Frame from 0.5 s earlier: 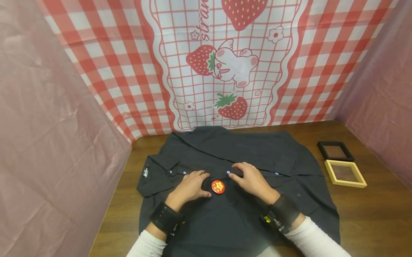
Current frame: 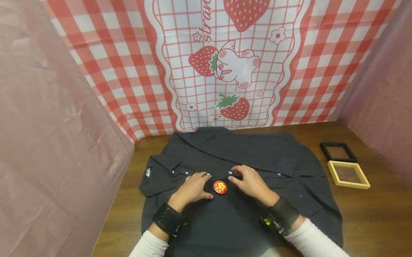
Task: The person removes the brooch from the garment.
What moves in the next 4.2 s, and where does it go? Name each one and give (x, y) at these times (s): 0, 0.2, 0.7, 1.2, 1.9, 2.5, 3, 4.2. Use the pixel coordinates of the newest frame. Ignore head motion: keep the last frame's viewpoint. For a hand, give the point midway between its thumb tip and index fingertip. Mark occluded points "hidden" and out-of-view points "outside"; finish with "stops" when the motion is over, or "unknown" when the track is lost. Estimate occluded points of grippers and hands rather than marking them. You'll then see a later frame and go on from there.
right hand: (233, 174) (232, 174) (229, 176) (228, 178) (225, 181) (223, 184) (223, 185) (222, 187)

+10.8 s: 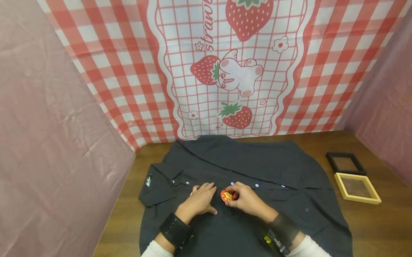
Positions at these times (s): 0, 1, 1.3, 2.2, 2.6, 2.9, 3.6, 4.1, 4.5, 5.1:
left hand: (220, 199) (222, 197) (223, 195) (227, 187) stops
right hand: (228, 196) (233, 192) (232, 193) (232, 191) (232, 191) (232, 192) (232, 191) stops

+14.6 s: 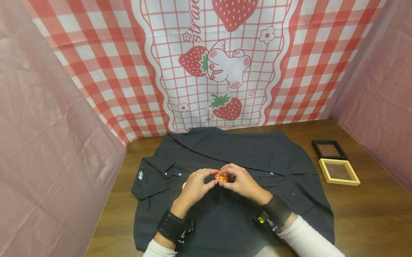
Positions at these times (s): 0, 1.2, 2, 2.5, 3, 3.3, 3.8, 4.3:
round red brooch with yellow star: (222, 178) (225, 176) (230, 174) (235, 173) (239, 172) (243, 170) (248, 168) (252, 165)
left hand: (222, 175) (217, 174) (213, 178) stops
right hand: (222, 179) (226, 178) (230, 175) (235, 174) (239, 174) (243, 172) (248, 170) (254, 166)

